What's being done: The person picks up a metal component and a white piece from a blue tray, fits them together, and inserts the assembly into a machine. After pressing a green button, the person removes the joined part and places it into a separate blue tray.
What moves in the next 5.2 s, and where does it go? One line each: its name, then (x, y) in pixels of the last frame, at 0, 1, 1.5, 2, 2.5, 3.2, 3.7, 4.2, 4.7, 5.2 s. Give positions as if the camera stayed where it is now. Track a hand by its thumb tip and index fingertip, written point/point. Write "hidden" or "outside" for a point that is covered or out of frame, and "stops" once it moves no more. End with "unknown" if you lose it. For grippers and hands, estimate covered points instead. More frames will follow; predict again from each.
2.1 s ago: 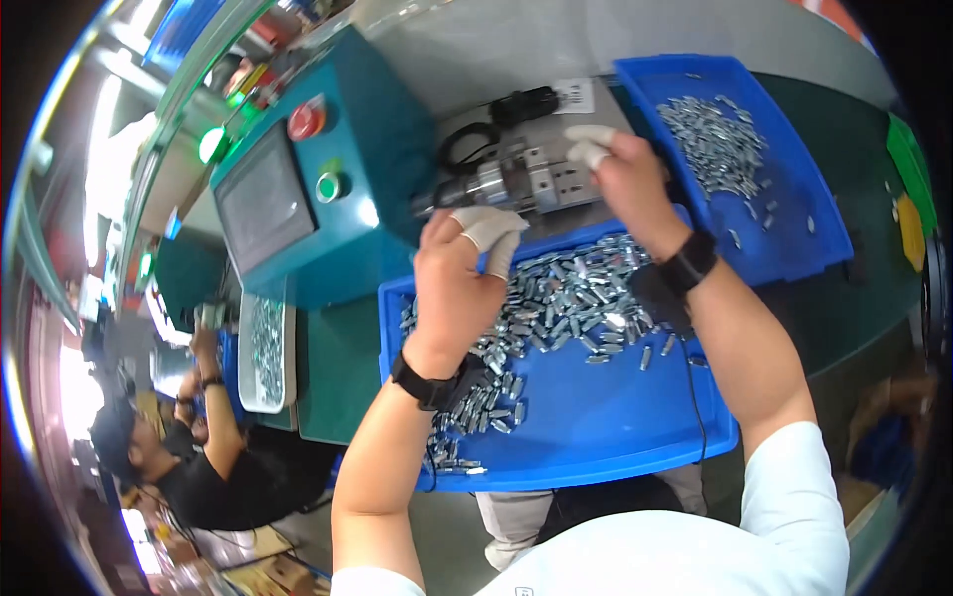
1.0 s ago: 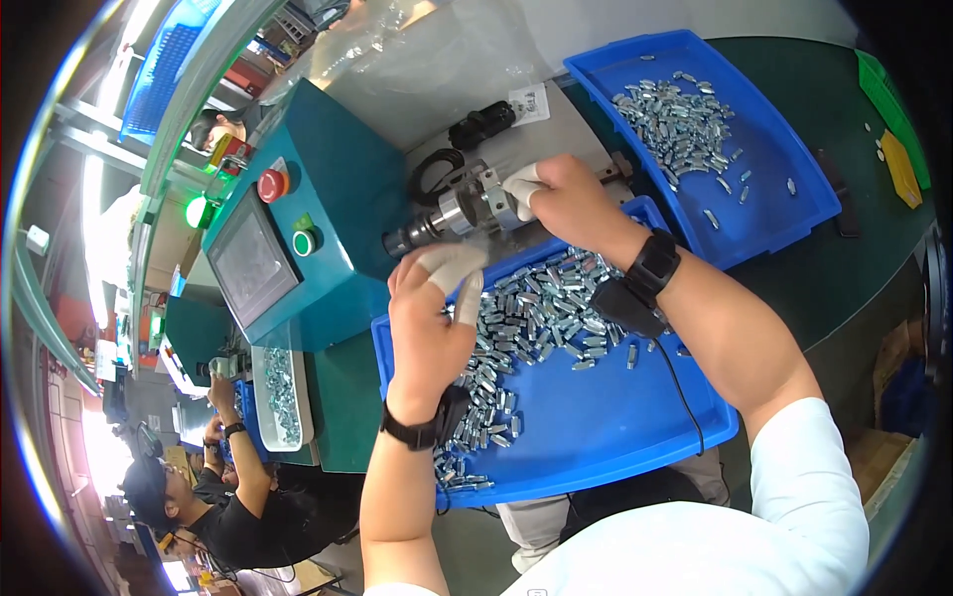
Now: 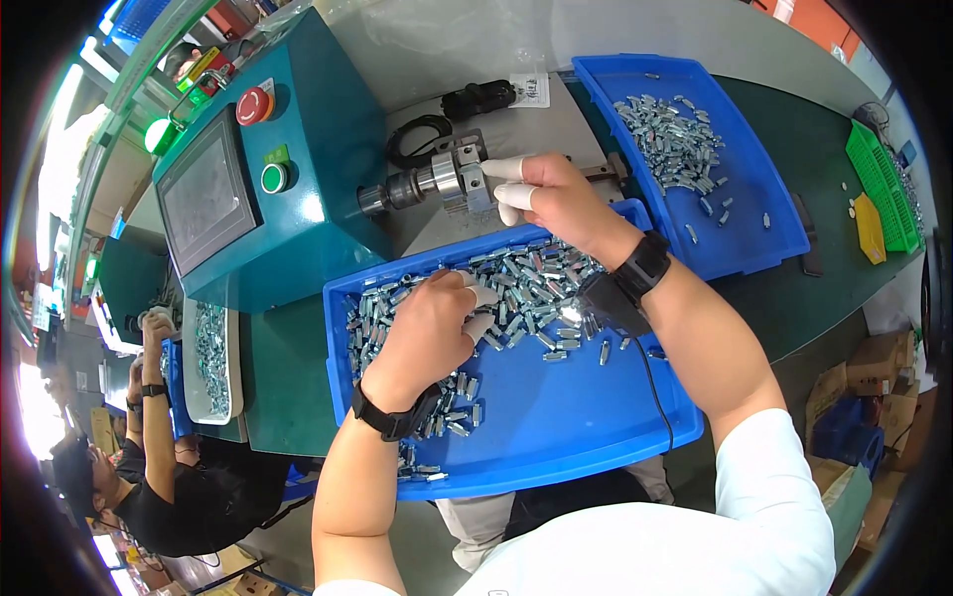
sliding metal fixture: (475, 180) (487, 161) (508, 173) (508, 173) (495, 181) (476, 182) (475, 180) (477, 176) (506, 176) (506, 176)
small silver metal component: hidden hidden hidden (495, 190) (489, 161) hidden hidden hidden hidden hidden
left hand: (482, 324)/(488, 301) (488, 320)/(488, 302) (476, 315)/(480, 302) (475, 200)/(487, 187) (450, 169)/(472, 159) (495, 317)/(512, 297) (492, 308)/(512, 290) (478, 314)/(494, 303) (491, 306)/(501, 293) (494, 306)/(508, 284)
right hand: (498, 192)/(476, 170) (496, 197)/(477, 164) (613, 108)/(631, 91) (537, 138)/(528, 119) (515, 163)/(502, 154) (493, 189)/(473, 172) (497, 190)/(474, 171) (497, 185)/(483, 148) (526, 143)/(532, 100) (548, 126)/(566, 89)

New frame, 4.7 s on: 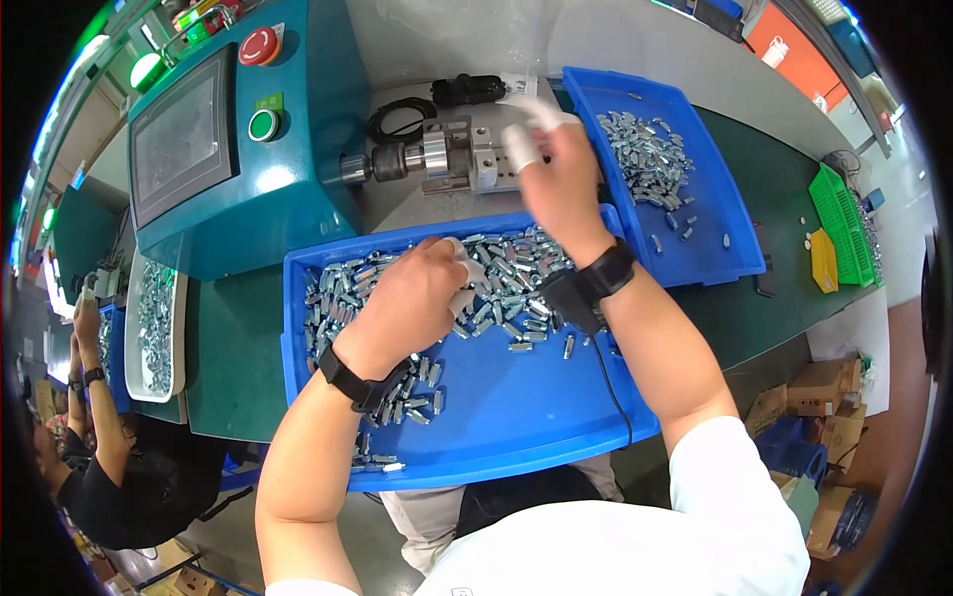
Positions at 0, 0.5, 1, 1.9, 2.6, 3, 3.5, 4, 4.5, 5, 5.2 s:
sliding metal fixture: (490, 164) (490, 164) (490, 164) (455, 169) (453, 166) (458, 165) (472, 162) (478, 165) (475, 171) (457, 165) (457, 166)
small silver metal component: hidden (476, 280) (485, 148) hidden hidden hidden hidden hidden hidden hidden hidden
left hand: (454, 295)/(466, 282) (458, 294)/(476, 273) (440, 155)/(458, 144) (441, 283)/(458, 258) (442, 286)/(458, 272) (448, 285)/(456, 273) (446, 290)/(454, 277) (441, 273)/(453, 255) (422, 159)/(444, 148) (455, 293)/(467, 271) (459, 300)/(467, 278)
right hand: (513, 137)/(524, 98) (536, 125)/(558, 93) (508, 142)/(516, 106) (472, 181)/(455, 155) (477, 177)/(456, 155) (479, 167)/(469, 137) (484, 149)/(483, 103) (520, 130)/(520, 109) (501, 144)/(492, 139) (483, 164)/(459, 156) (483, 169)/(458, 157)

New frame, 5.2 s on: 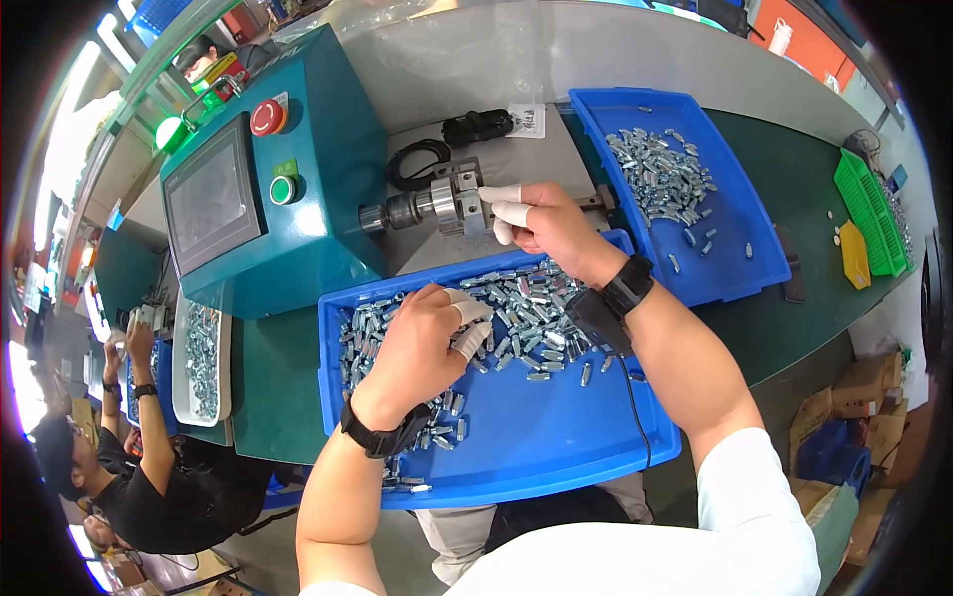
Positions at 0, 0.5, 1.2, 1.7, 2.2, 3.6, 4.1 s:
sliding metal fixture: (472, 206) (475, 203) (518, 148) hidden hidden (491, 211) (474, 203)
left hand: (481, 333)/(487, 312) (485, 335)/(489, 313) (518, 300)/(510, 288) (532, 276)/(528, 263) (513, 304)/(491, 282) (443, 191)/(466, 173) (451, 236)/(468, 217)
right hand: (496, 207)/(473, 196) (502, 209)/(479, 195) (545, 171)/(538, 151) unknown

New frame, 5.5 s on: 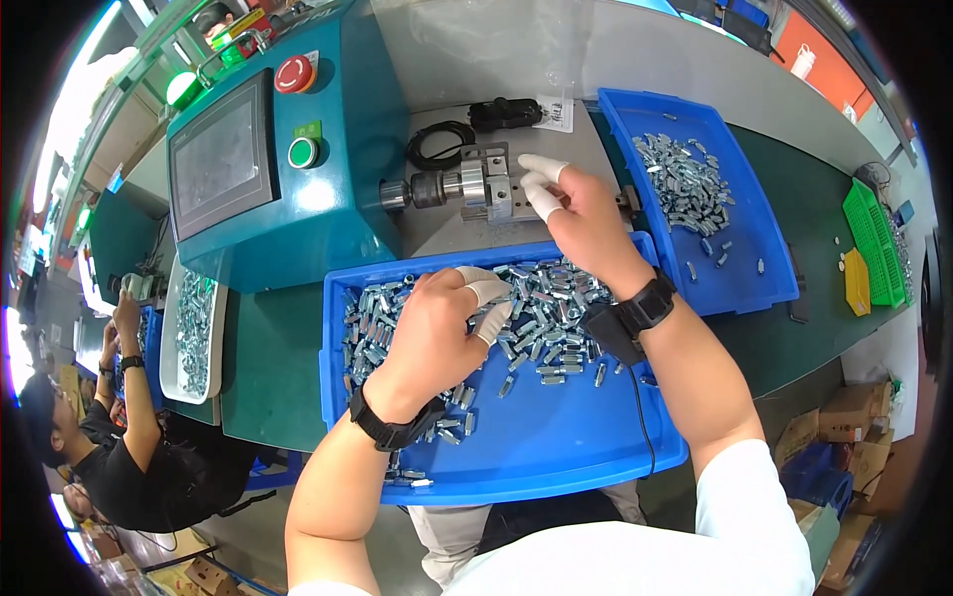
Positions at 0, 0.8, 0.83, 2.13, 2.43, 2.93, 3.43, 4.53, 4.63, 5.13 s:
sliding metal fixture: (503, 192) (531, 192) (531, 192) (520, 196) (503, 192) (500, 191) (500, 192) (531, 192) stops
small silver metal component: hidden hidden hidden hidden hidden hidden hidden (501, 284) (502, 277) (512, 179)
left hand: (502, 313)/(506, 294) (496, 338)/(506, 317) (496, 339)/(508, 319) (492, 179)/(517, 165) (478, 296)/(495, 274) (477, 324)/(494, 297) (480, 322)/(491, 304) (490, 303)/(503, 275) (494, 287)/(500, 266) (472, 187)/(492, 174)
right hand: (528, 195)/(514, 165) (644, 140)/(654, 120) (660, 144)/(671, 130) (537, 186)/(524, 175) (520, 209)/(497, 187) (523, 213)/(502, 182) (524, 206)/(505, 179) (613, 143)/(619, 120) (585, 151)/(584, 125) (559, 161)/(549, 147)

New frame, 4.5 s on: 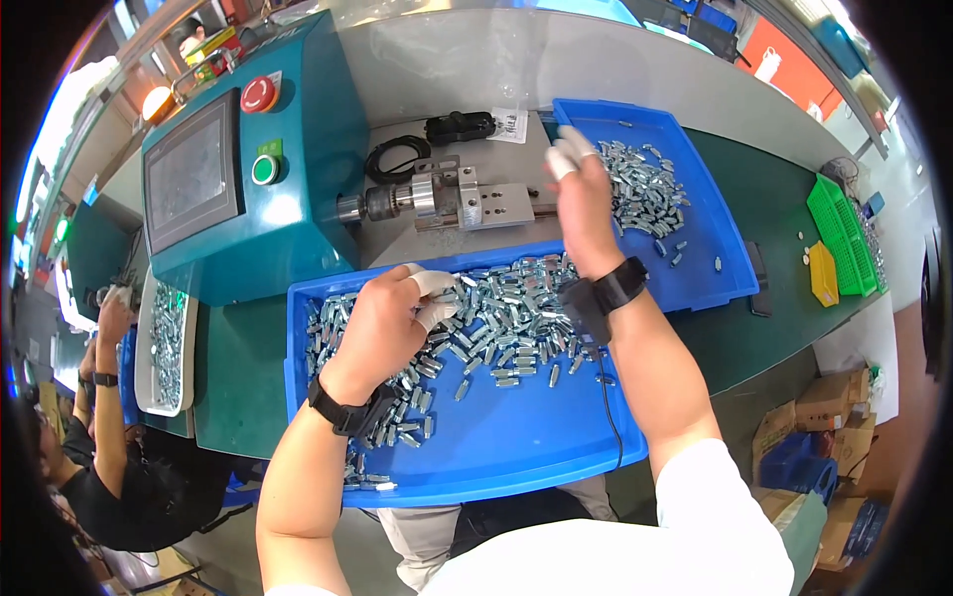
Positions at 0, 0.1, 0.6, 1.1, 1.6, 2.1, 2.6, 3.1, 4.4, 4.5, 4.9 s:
sliding metal fixture: (476, 201) (476, 201) (476, 201) (454, 201) (445, 203) (448, 201) (460, 192) (475, 202) (468, 203) (468, 202) (448, 202)
small silver metal component: (451, 292) (450, 285) (460, 191) hidden hidden hidden hidden hidden hidden hidden hidden
left hand: (442, 311)/(452, 283) (444, 295)/(449, 275) (423, 201)/(442, 187) (437, 307)/(447, 288) (428, 337)/(441, 320) (424, 335)/(437, 322) (417, 335)/(436, 321) (419, 290)/(430, 271) (435, 206)/(455, 191) (428, 239)/(446, 222) (437, 320)/(456, 296)
right hand: (559, 151)/(566, 129) (531, 161)/(531, 136) (505, 171)/(496, 159) (473, 198)/(452, 192) (469, 212)/(446, 193) (470, 208)/(453, 186) (461, 218)/(448, 183) (562, 151)/(583, 134) (488, 194)/(475, 182) (484, 199)/(468, 188) (475, 211)/(448, 193)

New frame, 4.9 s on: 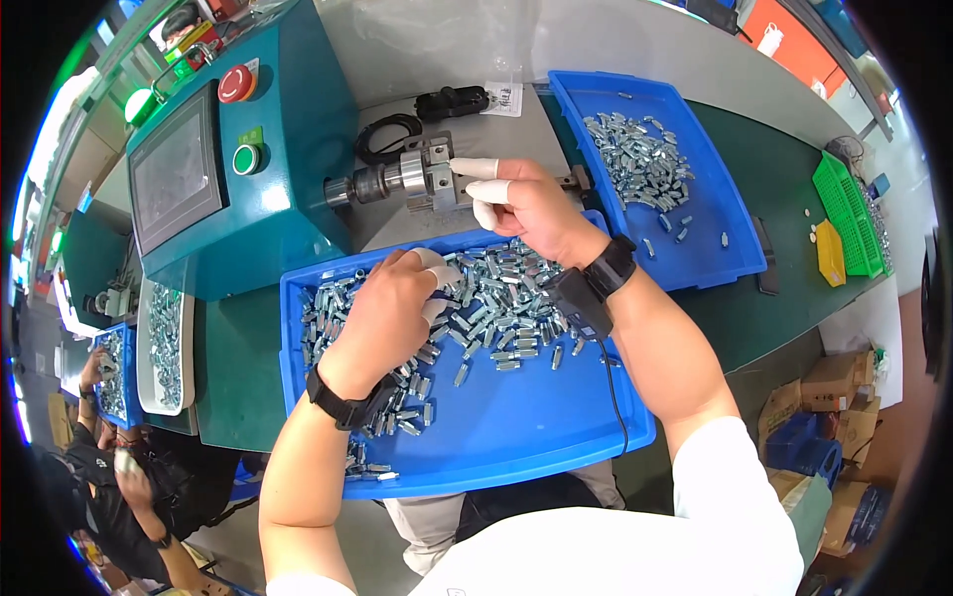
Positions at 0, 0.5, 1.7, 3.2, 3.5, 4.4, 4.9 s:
sliding metal fixture: (444, 179) (442, 180) (458, 164) (466, 183) (458, 179) (440, 181) (446, 177)
left hand: (437, 302)/(456, 277) (438, 306)/(455, 280) (441, 307)/(449, 291) (419, 176)/(436, 161) (431, 221)/(442, 201) (438, 304)/(472, 279) (433, 308)/(467, 281)
right hand: (472, 188)/(444, 170) (475, 187)/(448, 167) (454, 201)/(442, 163) (491, 152)/(483, 137) (469, 174)/(454, 172) (477, 177)/(446, 170) (456, 193)/(444, 161)

